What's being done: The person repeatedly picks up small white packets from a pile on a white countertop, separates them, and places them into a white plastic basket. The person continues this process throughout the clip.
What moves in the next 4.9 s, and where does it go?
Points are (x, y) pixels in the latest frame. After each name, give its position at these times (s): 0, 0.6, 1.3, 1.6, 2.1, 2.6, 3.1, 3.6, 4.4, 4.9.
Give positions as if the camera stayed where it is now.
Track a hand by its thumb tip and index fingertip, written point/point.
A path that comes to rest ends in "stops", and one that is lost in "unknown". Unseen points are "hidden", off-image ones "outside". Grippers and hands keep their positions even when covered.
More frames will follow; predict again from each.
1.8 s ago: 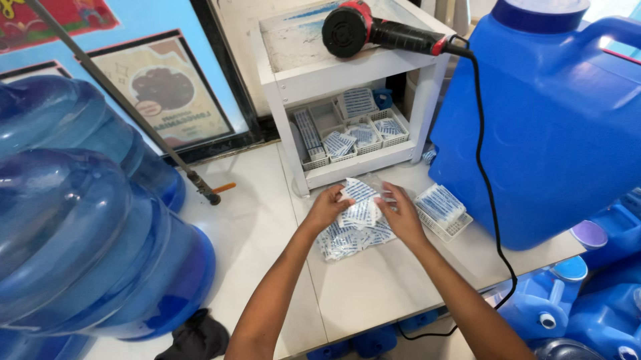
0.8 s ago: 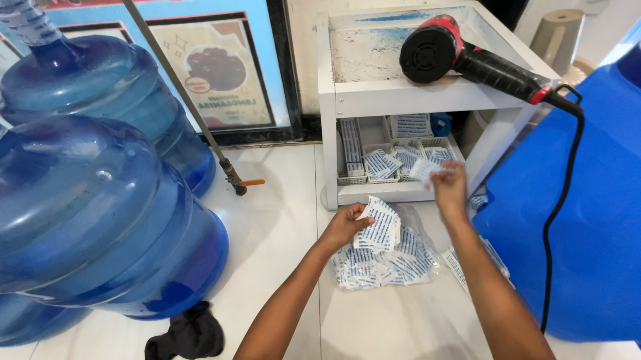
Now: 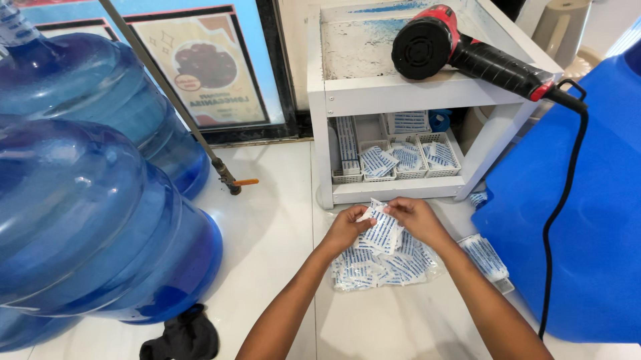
first bunch of white packets with blue print: (381, 229) (375, 232) (370, 219) (368, 228) (362, 244) (360, 257) stops
small white packet with blue print: (379, 209) (401, 188) (405, 156) stops
left hand: (376, 221)/(378, 217) (373, 227)/(377, 212) (365, 220)/(367, 209) (364, 239)/(365, 231) (353, 251)/(353, 243) (352, 260)/(355, 254) (356, 263)/(355, 243) (349, 267)/(350, 242) (343, 254)/(349, 243) (348, 268)/(353, 244)
right hand: (387, 211)/(385, 211) (411, 177)/(408, 179) (428, 174)/(419, 158) (374, 237)/(378, 217) (385, 246)/(384, 246) (375, 270)/(378, 250) (386, 269)/(375, 255) (370, 268)/(374, 252) (381, 260)/(394, 241) (366, 278)/(373, 259)

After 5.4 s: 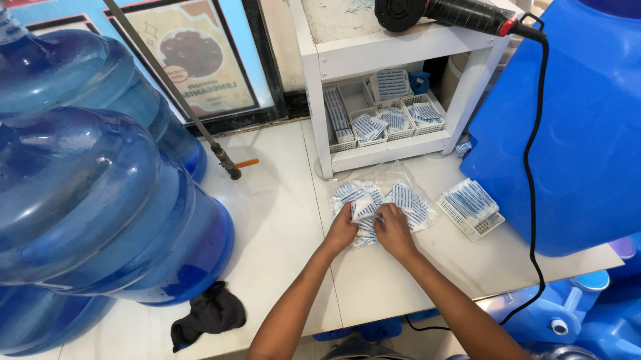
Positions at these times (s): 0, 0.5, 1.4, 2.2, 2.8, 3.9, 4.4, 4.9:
first bunch of white packets with blue print: (365, 210) (368, 211) (367, 213) (370, 211) (371, 210) (378, 216) (380, 212) (401, 214)
left hand: (357, 225)/(362, 201) (357, 225)/(362, 204) (355, 214)/(358, 205) (358, 213)/(361, 203) (363, 211)/(366, 203) (365, 227)/(375, 203) (366, 219)/(377, 200) (387, 219)/(399, 199)
right hand: (373, 220)/(377, 208) (371, 219)/(380, 204) (371, 213)/(372, 207) (388, 191)/(386, 190) (403, 184)/(402, 179) (386, 226)/(380, 203) (389, 222)/(385, 200) (412, 221)/(406, 207)

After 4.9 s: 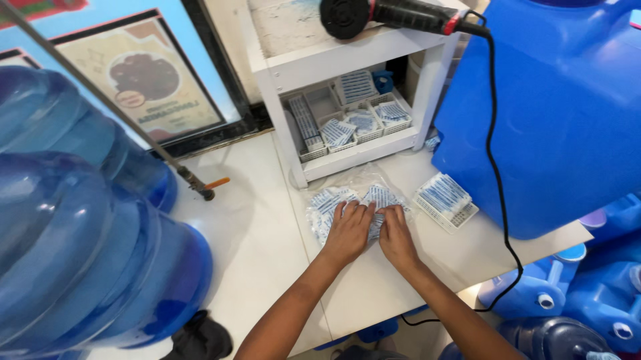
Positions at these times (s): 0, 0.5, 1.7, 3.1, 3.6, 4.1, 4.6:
first bunch of white packets with blue print: (376, 219) (432, 158) (453, 186) (439, 193) stops
second bunch of white packets with blue print: hidden hidden hidden hidden hidden (360, 171) (343, 217)
left hand: (362, 227)/(370, 205) (421, 159)/(424, 157) (440, 177)/(454, 181) (359, 243)/(348, 224) (359, 243)/(347, 220) (354, 231)/(346, 221) (328, 217)/(329, 217)
right hand: (387, 224)/(379, 211) (451, 190)/(470, 178) (465, 191)/(466, 178) (378, 202)/(372, 201) (378, 206)/(376, 206) (372, 162)/(370, 158) (352, 215)/(350, 209)

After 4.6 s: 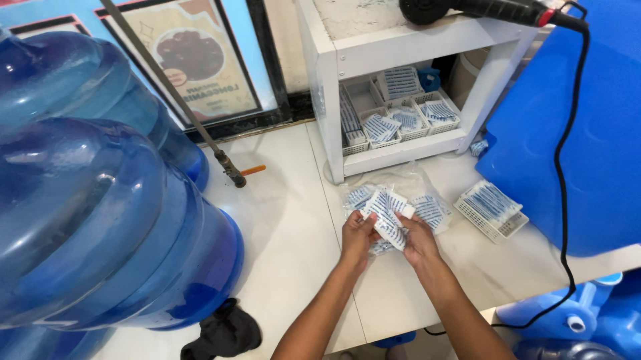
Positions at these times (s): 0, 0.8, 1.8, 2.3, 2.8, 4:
left hand: (373, 215)/(374, 214) (378, 219)/(372, 203) (381, 226)/(387, 199) (380, 219)/(384, 208) (377, 212)/(383, 204) (376, 209)/(378, 201)
right hand: (398, 215)/(395, 208) (393, 217)/(394, 202) (407, 227)/(413, 199) (398, 217)/(402, 210) (401, 221)/(401, 221) (392, 194)/(386, 182)

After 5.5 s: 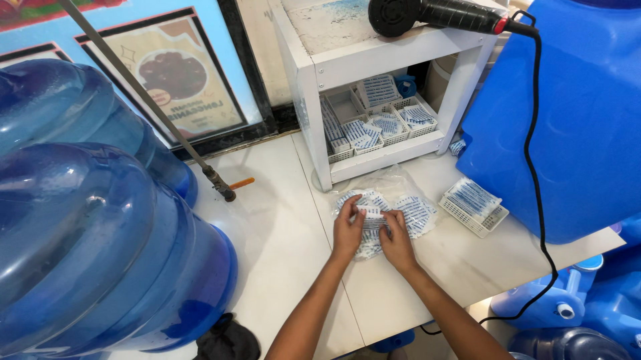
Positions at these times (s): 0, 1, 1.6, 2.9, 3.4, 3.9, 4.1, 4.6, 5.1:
second bunch of white packets with blue print: (373, 218) (370, 212) (370, 210) (373, 224) (358, 213) (363, 206) (365, 208) (378, 217) (382, 226)
left hand: (364, 212)/(362, 199) (352, 207)/(355, 202) (354, 205)/(360, 202) (367, 225)/(371, 215) (337, 201)/(341, 200) (355, 209)/(346, 195) (357, 214)/(349, 204) (370, 218)/(368, 206) (369, 235)/(376, 208)
right hand: (381, 227)/(380, 212) (380, 220)/(379, 202) (381, 220)/(385, 194) (378, 228)/(374, 212) (377, 221)/(375, 211) (381, 217)/(391, 199) (396, 213)/(395, 210) (402, 217)/(396, 211) (391, 235)/(388, 215)

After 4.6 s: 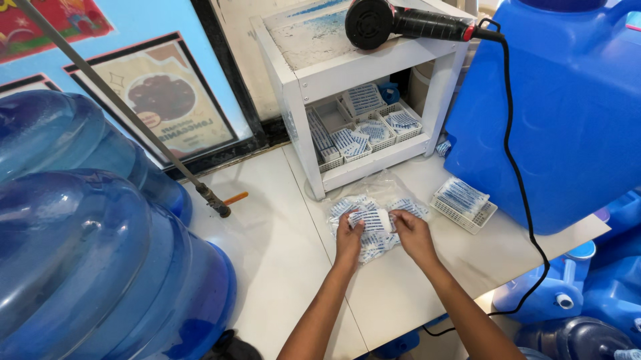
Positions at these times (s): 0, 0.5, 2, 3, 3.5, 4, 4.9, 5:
second bunch of white packets with blue print: (372, 221) (375, 230) (475, 186) (469, 193) (469, 197) (464, 194) stops
left hand: (364, 222)/(361, 211) (363, 239)/(368, 212) (473, 169)/(479, 167) (468, 182)/(480, 166) (467, 185)/(476, 169) (463, 181)/(465, 171) (382, 256)/(374, 235) (381, 257)/(375, 236)
right hand: (395, 219)/(388, 214) (385, 238)/(380, 219) (456, 199)/(471, 183) (482, 191)/(485, 177) (491, 193)/(491, 179) (488, 194)/(495, 189) (404, 215)/(395, 215) (391, 205)/(377, 202)

